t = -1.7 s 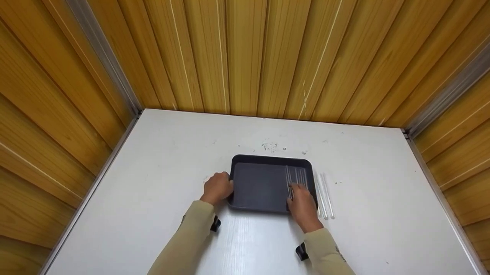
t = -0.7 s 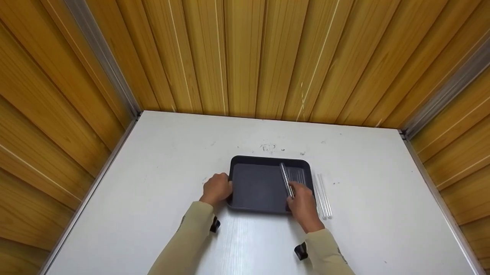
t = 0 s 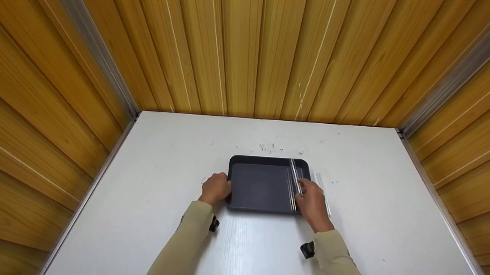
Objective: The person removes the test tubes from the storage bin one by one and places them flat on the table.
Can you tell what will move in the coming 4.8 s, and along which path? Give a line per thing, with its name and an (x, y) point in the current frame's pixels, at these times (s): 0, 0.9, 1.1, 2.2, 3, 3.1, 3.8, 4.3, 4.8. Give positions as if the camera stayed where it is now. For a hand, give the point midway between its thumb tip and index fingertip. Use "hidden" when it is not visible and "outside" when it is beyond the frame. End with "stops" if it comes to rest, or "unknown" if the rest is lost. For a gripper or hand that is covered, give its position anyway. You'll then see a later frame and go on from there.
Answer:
clear glass test tube: (296, 179) (312, 180) (315, 181) (321, 192) stops
right hand: (302, 189) (318, 190) (321, 191) (326, 198) (319, 191) (317, 190) (308, 189) (301, 191) (296, 194)

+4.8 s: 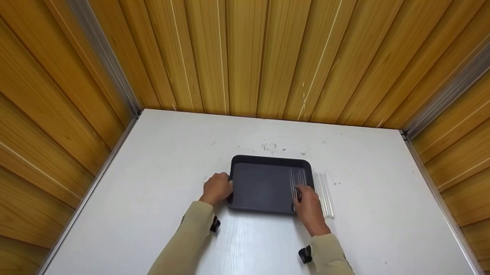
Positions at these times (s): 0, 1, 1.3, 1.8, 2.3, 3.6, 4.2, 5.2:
clear glass test tube: (293, 189) (290, 188) (290, 185) (301, 181) (314, 181) (334, 195) stops
right hand: (298, 194) (295, 197) (296, 195) (308, 192) (321, 193) (340, 201) (336, 196) (317, 192)

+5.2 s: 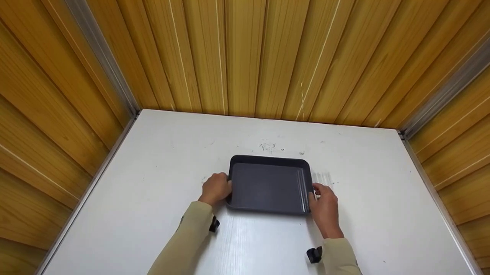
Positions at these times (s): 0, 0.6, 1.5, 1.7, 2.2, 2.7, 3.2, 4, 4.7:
clear glass test tube: (301, 190) (301, 190) (298, 189) (297, 188) (295, 188) (295, 187) (301, 182) (321, 182) (338, 190)
right hand: (315, 191) (308, 190) (302, 192) (301, 192) (301, 192) (301, 191) (306, 189) (325, 191) (342, 196)

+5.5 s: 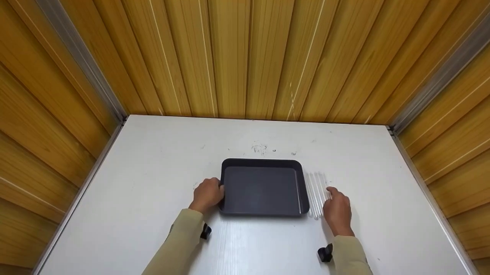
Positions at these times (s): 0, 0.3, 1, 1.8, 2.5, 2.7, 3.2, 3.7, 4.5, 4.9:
clear glass test tube: (298, 191) (298, 191) (298, 191) (298, 191) (295, 190) (294, 190) (288, 188) (288, 186) (296, 179) (307, 179)
right hand: (335, 196) (333, 193) (319, 185) (295, 190) (294, 196) (293, 198) (293, 199) (292, 199) (301, 193) (312, 193)

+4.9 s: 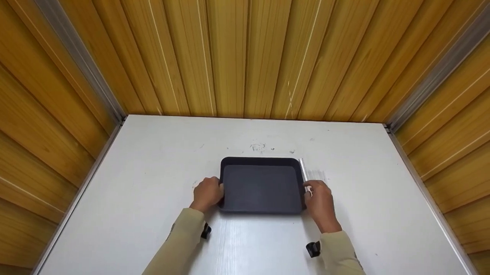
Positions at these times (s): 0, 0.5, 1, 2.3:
clear glass test tube: (305, 176) (317, 180) (327, 185) (334, 192)
right hand: (310, 190) (322, 193) (334, 196) (338, 197)

